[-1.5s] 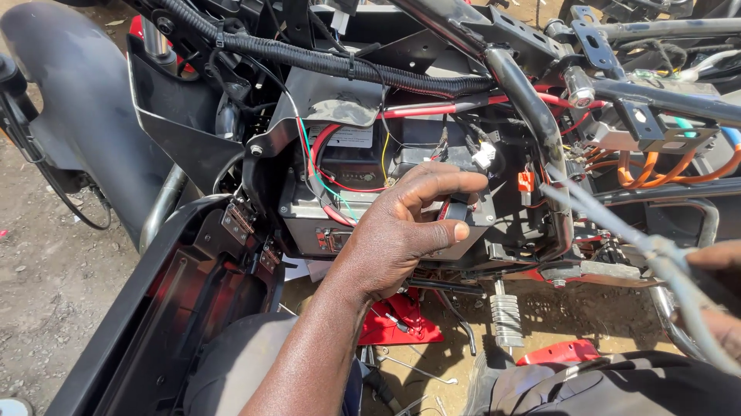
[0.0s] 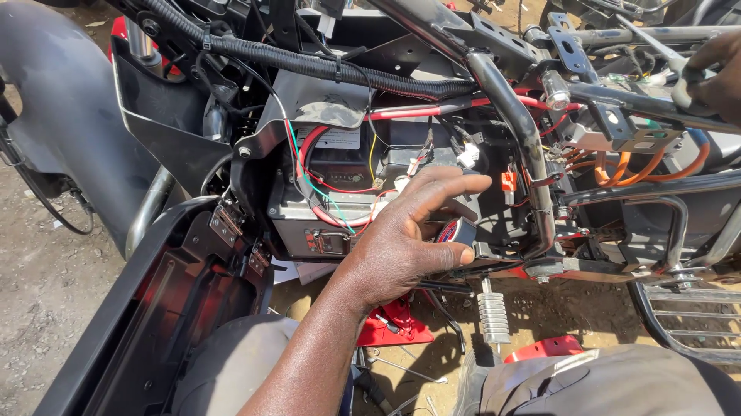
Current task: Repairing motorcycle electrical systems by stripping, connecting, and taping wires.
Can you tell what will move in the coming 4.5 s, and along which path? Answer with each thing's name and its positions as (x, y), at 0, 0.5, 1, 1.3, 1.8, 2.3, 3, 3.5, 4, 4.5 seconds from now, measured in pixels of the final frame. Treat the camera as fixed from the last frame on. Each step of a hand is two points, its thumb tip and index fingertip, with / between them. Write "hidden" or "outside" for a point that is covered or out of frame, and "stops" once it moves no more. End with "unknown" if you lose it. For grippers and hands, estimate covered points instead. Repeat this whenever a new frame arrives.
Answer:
roll of black electrical tape: (456, 235) (449, 254) (442, 256) (336, 96) (321, 100) stops
grey-handled scissors: (683, 67) (622, 34) stops
strip of black tape: hidden (498, 227) (489, 229) (486, 224) (476, 197) (475, 197) (450, 158) (439, 159) (429, 152) (422, 152)
thin wires with small white connector: (413, 166) (413, 166) (413, 166) (413, 166) hidden hidden (415, 159) (421, 149) (420, 150) (406, 152)
left hand: (473, 256)/(489, 187) (460, 282)/(497, 246) (462, 287)/(470, 279) (354, 103)/(332, 68) (457, 164)/(458, 150) (465, 198)/(455, 196) (406, 160)/(408, 162) (414, 157)/(410, 150) (411, 156)/(416, 151) (409, 158)/(403, 148)
right hand: (678, 84)/(689, 83) (533, 201)/(478, 215) (503, 229)/(520, 227) (497, 225)/(511, 223) (495, 195)/(485, 188) (496, 194)/(467, 192) (457, 151)/(456, 163) (449, 149)/(445, 153) (438, 148)/(433, 154) (429, 150)/(426, 163)

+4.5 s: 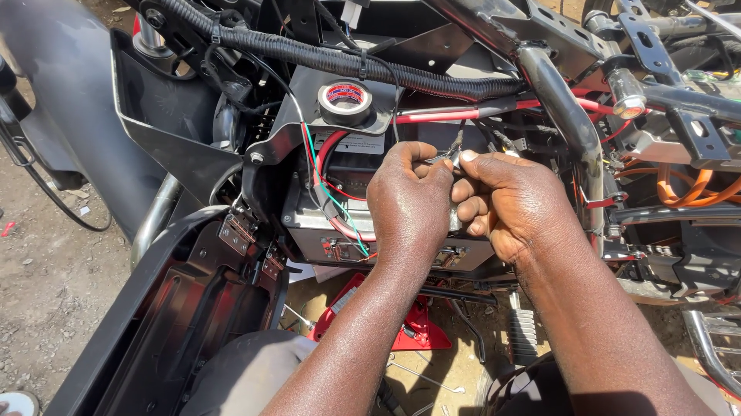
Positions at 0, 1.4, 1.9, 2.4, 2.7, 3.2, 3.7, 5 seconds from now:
strip of black tape: (455, 158) (451, 156) (452, 157) (452, 154) (447, 153) (444, 147) (454, 151) (458, 157)
thin wires with small white connector: (438, 159) hidden (453, 152) hidden hidden hidden hidden (456, 150)
left hand: (440, 166)/(434, 154) (448, 166)/(443, 152) (434, 162)/(437, 142) (444, 164)/(437, 143) (435, 155)/(428, 144) (436, 158)/(433, 150) (444, 158)/(444, 149) (445, 179)/(456, 157)
right hand: (463, 157)/(459, 170) (456, 156)/(452, 160) (460, 150)/(466, 160) (447, 141)/(452, 153) (455, 156)/(446, 155) (453, 153)/(456, 154) (462, 151)/(458, 152) (475, 150)/(475, 134)

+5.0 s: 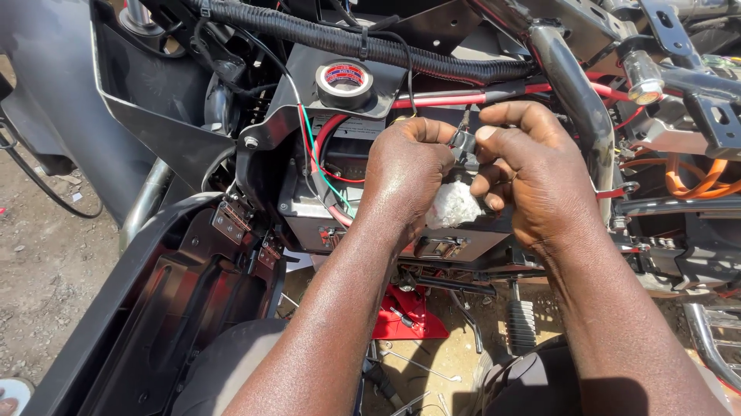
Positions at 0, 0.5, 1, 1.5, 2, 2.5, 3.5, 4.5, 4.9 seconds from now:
strip of black tape: (462, 144) (463, 138) hidden hidden hidden hidden (476, 137) (463, 127) (456, 135)
left hand: (448, 167)/(459, 144) (448, 149)/(460, 136) (452, 140)/(454, 134) (449, 132)/(457, 131) (459, 133)/(460, 127) (445, 134)/(452, 130) (459, 139)/(472, 138) (458, 135)/(461, 135) (447, 145)/(452, 137)
right hand: (480, 137)/(480, 121) (480, 137)/(493, 145) (462, 102)/(461, 127) (456, 126)/(460, 132) (463, 120)/(461, 132) (461, 138)/(456, 132) (488, 128)/(474, 149) (469, 114)/(471, 131) (473, 137)/(457, 115)

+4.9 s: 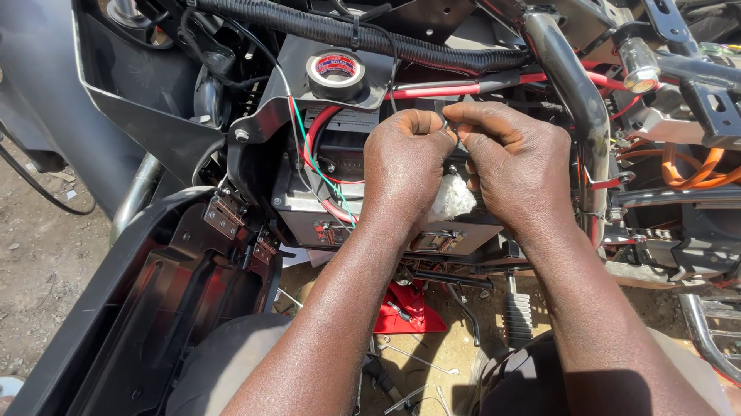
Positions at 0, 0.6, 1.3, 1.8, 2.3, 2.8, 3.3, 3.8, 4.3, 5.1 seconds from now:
left hand: (443, 137)/(448, 130) (434, 143)/(431, 124) (447, 133)/(454, 125) (446, 127)/(455, 122) (466, 142)/(472, 128) (448, 141)/(461, 125) (458, 144)/(460, 129) (439, 139)/(442, 127) (448, 140)/(443, 129) (451, 140)/(458, 129)
right hand: (469, 129)/(452, 107) (465, 131)/(434, 121) (464, 133)/(461, 130) (466, 134)/(461, 128) (476, 140)/(469, 133) (474, 134)/(469, 130) (464, 124)/(468, 130) (472, 138)/(440, 118) (463, 133)/(473, 132) (469, 137)/(455, 122)

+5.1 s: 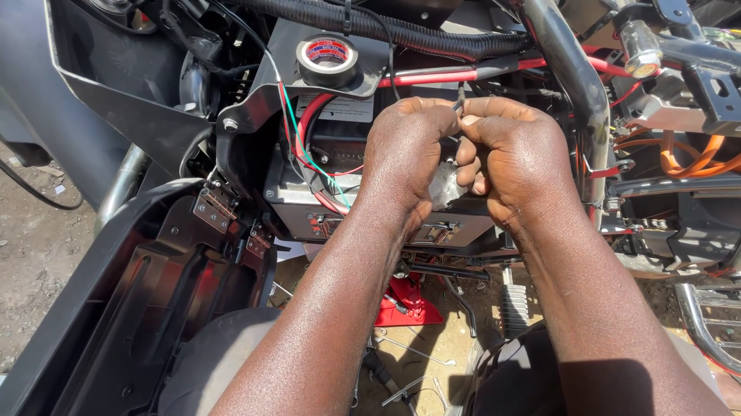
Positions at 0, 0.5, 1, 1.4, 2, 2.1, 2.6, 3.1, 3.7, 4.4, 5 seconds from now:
strip of black tape: (459, 109) (463, 104) (458, 111) (463, 110) (446, 97) (449, 103) (446, 110) (447, 119) stops
crumpled white wrapping: (447, 186) (447, 186) (447, 186) (447, 186) (445, 188) (442, 195) (445, 178) (414, 201) (424, 193) (410, 200) (384, 345)
thin wires with small white connector: hidden hidden (440, 136) (452, 131) (419, 107) (424, 116) (420, 128) (424, 143) stops
left hand: (448, 129)/(455, 118) (467, 123)/(470, 119) (416, 58)/(450, 107) (412, 57)/(441, 98) (397, 132)/(429, 82) (418, 131)/(431, 92) (392, 153)/(429, 112) (394, 209)/(392, 197) (396, 218)/(395, 197) (386, 215)/(386, 203) (384, 221)/(384, 200)
right hand: (466, 126)/(452, 111) (469, 131)/(453, 108) (487, 128)/(470, 118) (478, 149)/(465, 140) (440, 211)/(431, 170) (443, 207)/(432, 186) (472, 173)/(476, 169) (413, 204)/(432, 216) (419, 322)/(380, 305) (401, 207)/(409, 246) (440, 334)/(430, 345)

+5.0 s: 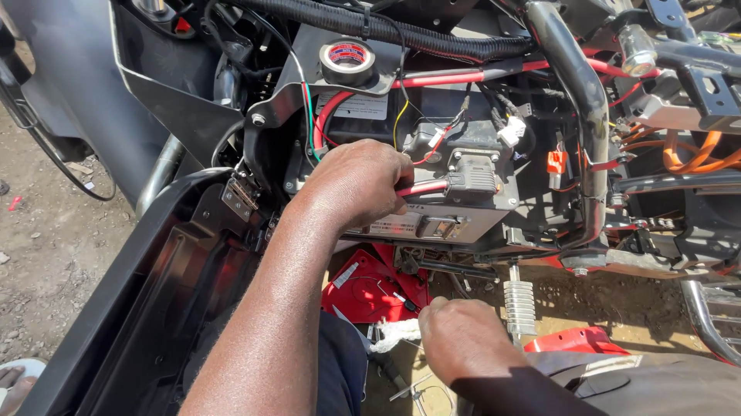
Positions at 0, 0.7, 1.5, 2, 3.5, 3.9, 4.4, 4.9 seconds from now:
roll of black electrical tape: (347, 60) (347, 60) (355, 57) (384, 51) (472, 216) (474, 219) (477, 222) hidden
left hand: (399, 211)/(398, 192) (307, 69)/(324, 58) (357, 89)/(347, 57) (366, 69)/(375, 74) (461, 223)/(473, 199) (469, 233)/(468, 221) (471, 228)/(466, 222) (466, 236)/(460, 230)
right hand: (451, 323)/(441, 334) (394, 283)/(407, 289) (390, 220)/(408, 234) (473, 166)/(467, 131) (490, 228)/(481, 210) (493, 234)/(476, 224) (491, 230)/(485, 217) (489, 234)/(485, 222)

